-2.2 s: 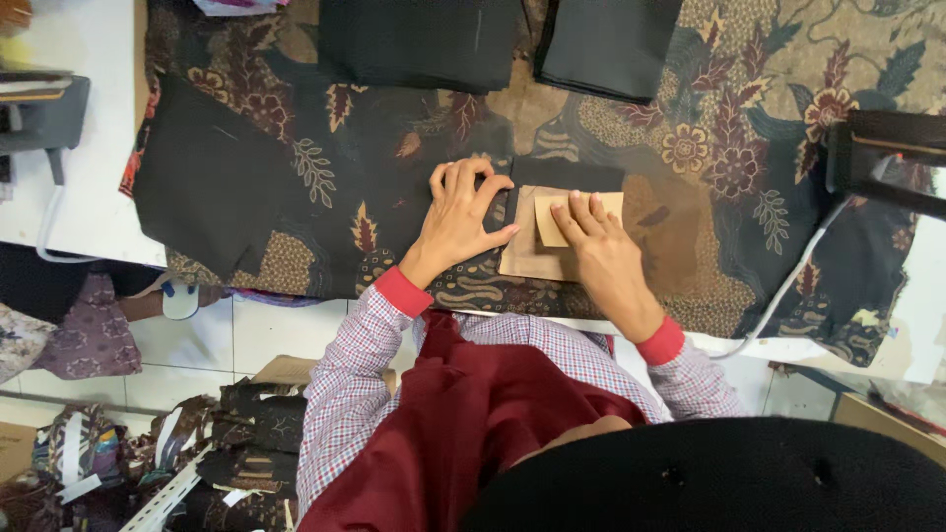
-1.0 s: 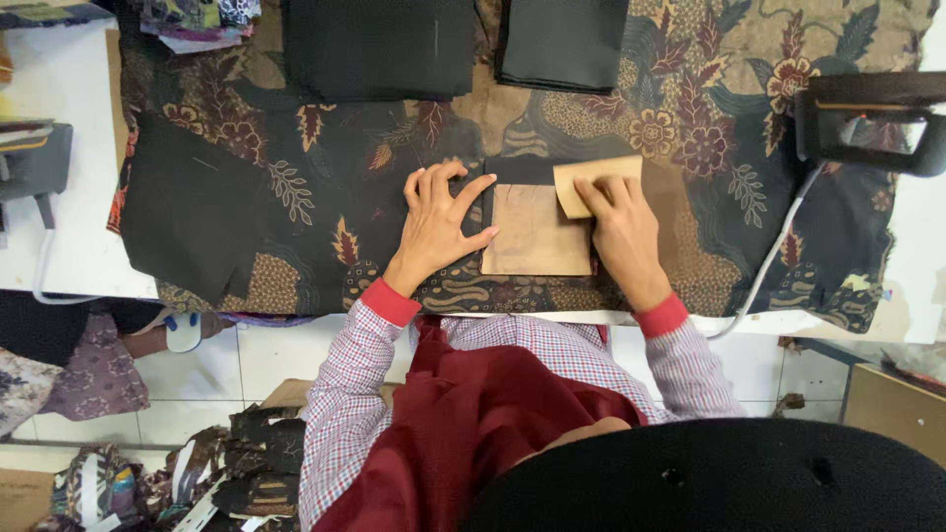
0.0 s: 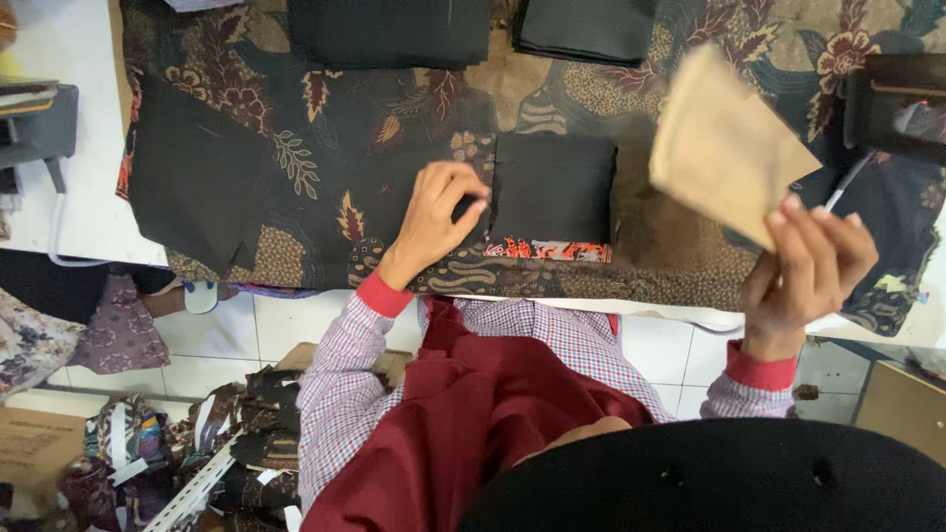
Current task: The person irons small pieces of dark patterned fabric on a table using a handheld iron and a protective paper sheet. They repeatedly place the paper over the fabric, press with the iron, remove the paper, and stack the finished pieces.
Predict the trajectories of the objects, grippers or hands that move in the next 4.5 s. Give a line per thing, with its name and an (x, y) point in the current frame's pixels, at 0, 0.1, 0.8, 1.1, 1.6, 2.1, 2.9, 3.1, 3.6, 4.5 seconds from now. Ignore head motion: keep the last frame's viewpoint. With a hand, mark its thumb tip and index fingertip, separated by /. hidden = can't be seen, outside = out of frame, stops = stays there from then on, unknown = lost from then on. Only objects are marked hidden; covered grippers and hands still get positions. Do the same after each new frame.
large brown paper template: (721, 148) (756, 108) (739, 92) stops
handheld iron: (902, 103) (902, 103) (902, 103) (902, 103) (903, 100) (682, 259) (643, 245) (625, 240) (571, 233) (539, 236)
left hand: (482, 206)/(481, 192) (480, 228)/(474, 221) (484, 253)/(496, 244) (490, 257)/(500, 243) (494, 256)/(500, 244) (495, 253)/(502, 243) (496, 248)/(496, 239) (492, 247)/(492, 239) (487, 252)/(488, 241) (482, 263)/(464, 261)
right hand: (769, 227)/(761, 210) (760, 213)/(767, 192) (697, 230)/(707, 223) (847, 181)/(913, 178) (936, 148)/(935, 136) (659, 273)/(707, 279) (621, 270)/(663, 274) (606, 270)/(645, 270) (564, 265)/(602, 259) (531, 269)/(555, 254)

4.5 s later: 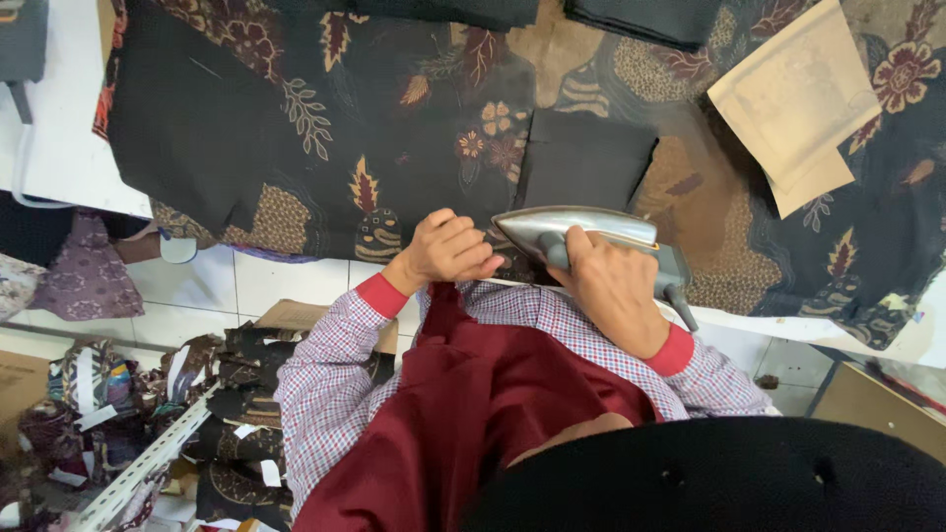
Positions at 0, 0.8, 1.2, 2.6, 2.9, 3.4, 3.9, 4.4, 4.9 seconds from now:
small tan paper card: (809, 174) (809, 174) (809, 174) (689, 227) (603, 251) (586, 243) (515, 244) (704, 206) (892, 132)
handheld iron: (582, 244) (662, 261) hidden outside stops
left hand: (501, 256)/(483, 252) (490, 224)/(501, 217) (499, 225)/(502, 217) (496, 230)/(504, 221) (494, 232)/(506, 223) (487, 228)/(509, 224) (485, 203)/(506, 199) (489, 224)/(497, 222) (509, 232)/(514, 226)
right hand: (553, 267)/(582, 254) (644, 263)/(683, 247) unknown

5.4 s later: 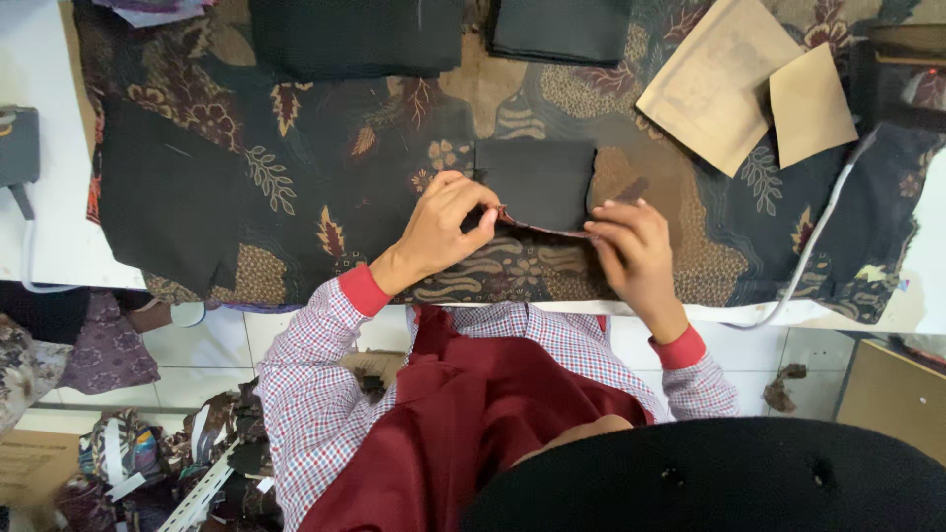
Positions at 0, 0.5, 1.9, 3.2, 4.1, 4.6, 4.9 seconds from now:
handheld iron: (902, 74) (902, 74) (902, 74) (902, 74) (842, 146) (637, 226) (709, 236)
black fabric piece with orange trim: (537, 189) (580, 9) outside outside stops
left hand: (492, 212)/(491, 204) outside outside unknown
right hand: (597, 237)/(591, 223) outside outside outside (818, 138)/(871, 141) (609, 213)/(654, 207) (699, 211)/(736, 195)

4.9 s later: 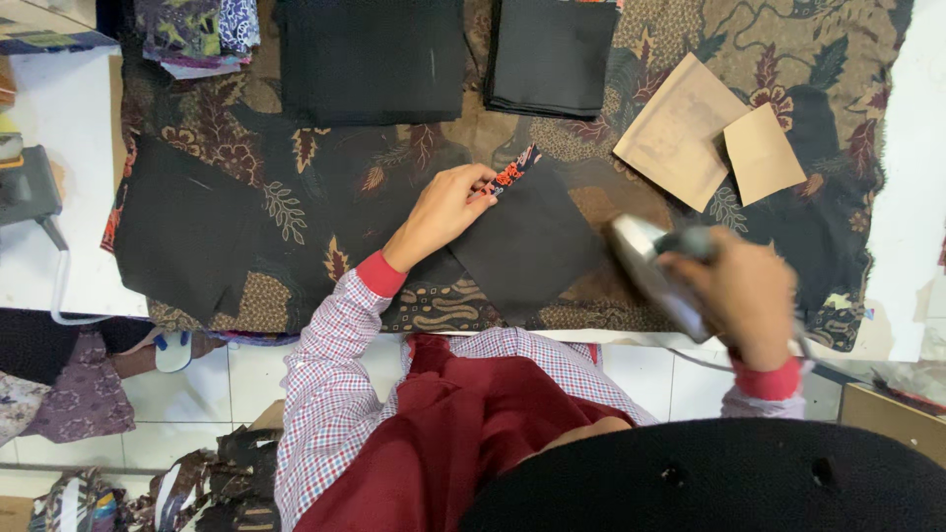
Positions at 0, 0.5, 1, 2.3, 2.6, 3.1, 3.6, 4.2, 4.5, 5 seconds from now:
large brown paper template: (681, 132) (681, 132) (682, 136) (523, 226) (522, 225) (523, 228) stops
handheld iron: (680, 278) (905, 130) (822, 129) stops
black fabric piece with orange trim: (526, 236) (571, 151) (516, 211) (523, 216) stops
left hand: (496, 197)/(495, 175) (539, 193)/(547, 176) (519, 279)/(528, 269) (483, 272)/(483, 203) (484, 271)/(482, 203) (485, 273)/(483, 205) (486, 274)/(485, 206) (516, 279)/(541, 221) (529, 281)/(564, 224) (534, 283)/(564, 224)
right hand: (671, 259)/(701, 246) (909, 142)/(923, 141) (689, 222)/(694, 181) (554, 275)/(549, 246) (556, 274)/(550, 245) (557, 277)/(550, 249) (558, 279)/(551, 250) (561, 277)/(561, 245) (570, 279)/(599, 253) (570, 281)/(596, 253)

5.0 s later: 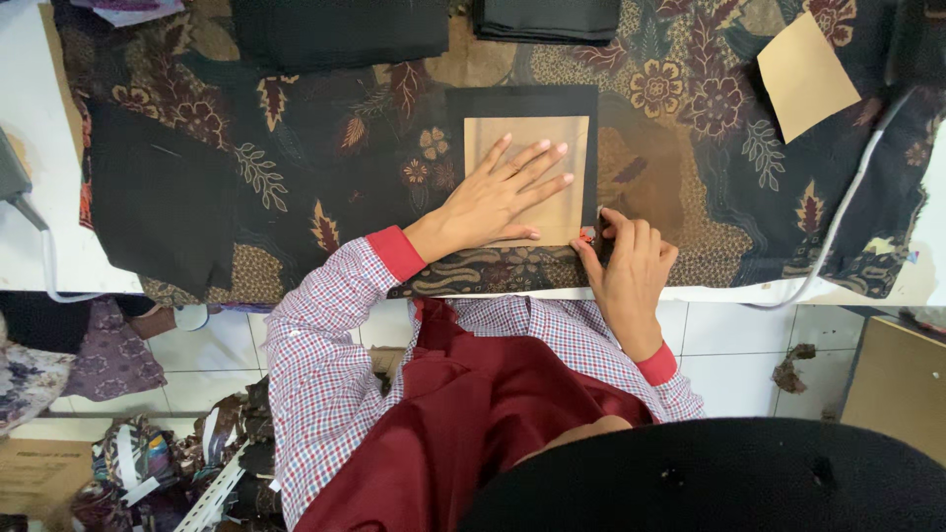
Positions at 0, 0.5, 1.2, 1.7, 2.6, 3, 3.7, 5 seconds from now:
handheld iron: (918, 43) (918, 43) (918, 43) (918, 43) (649, 256) (592, 256) (576, 192) (939, 50)
black fabric piece with orange trim: (522, 167) (523, 167) (532, 168) (524, 165) (517, 170) (499, 179) stops
left hand: (536, 241)/(570, 174) (539, 244)/(571, 175) (566, 232)/(610, 185) (544, 232)/(589, 196) (539, 239)/(574, 200) (536, 238)/(568, 197) (523, 226)/(548, 165) (514, 227)/(566, 153)
right hand: (576, 241)/(606, 210) (579, 242)/(606, 212) (581, 242)/(601, 234) (736, 195)/(784, 180) (664, 235)/(695, 249) (613, 243)/(649, 255) (604, 163)/(643, 174) (882, 89)/(919, 78)

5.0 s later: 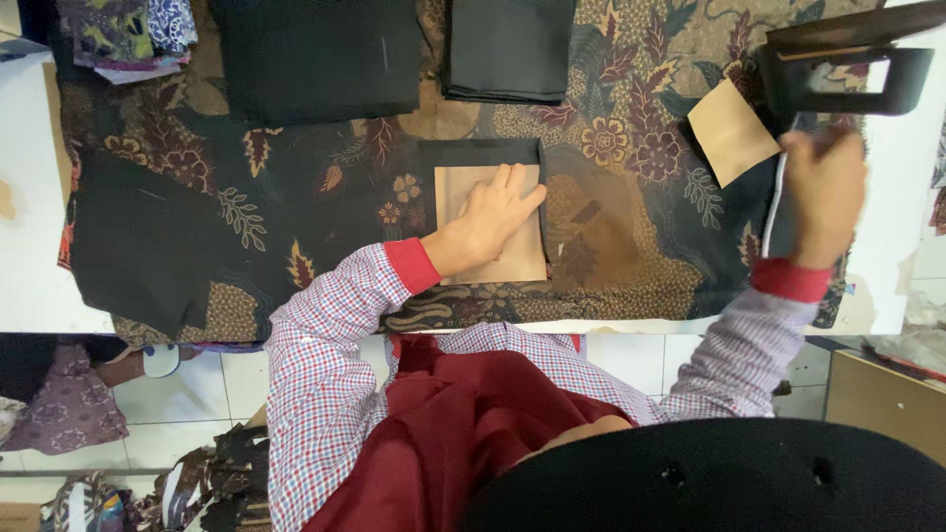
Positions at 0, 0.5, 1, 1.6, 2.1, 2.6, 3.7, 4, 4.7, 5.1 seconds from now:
small tan paper card: (732, 132) (604, 212) (547, 161) (658, 95) stops
handheld iron: (848, 65) (848, 65) (848, 65) (848, 65) (848, 65) (848, 65) (848, 65) (848, 65) (509, 297) (472, 301)
black fabric piece with orange trim: (483, 208) (483, 208) (483, 208) (483, 208) (483, 208) (483, 197) (499, 196) (501, 195) (501, 186) (503, 186)
left hand: (495, 256)/(540, 187) (499, 258)/(543, 186) (494, 256)/(532, 161) (462, 243)/(464, 156) (429, 234)/(425, 188) (436, 262)/(431, 234) (443, 260)/(453, 201) (445, 258)/(455, 197) (449, 253)/(456, 192) (451, 234)/(457, 195)
right hand: (789, 137)/(815, 130) (626, 239)/(607, 210) (561, 197)/(532, 164) (647, 131)/(638, 80) (474, 256)/(459, 200) (478, 255)/(460, 200) (746, 138)/(806, 122) (812, 79)/(832, 65) (557, 281)/(579, 259) (503, 310)/(529, 288)

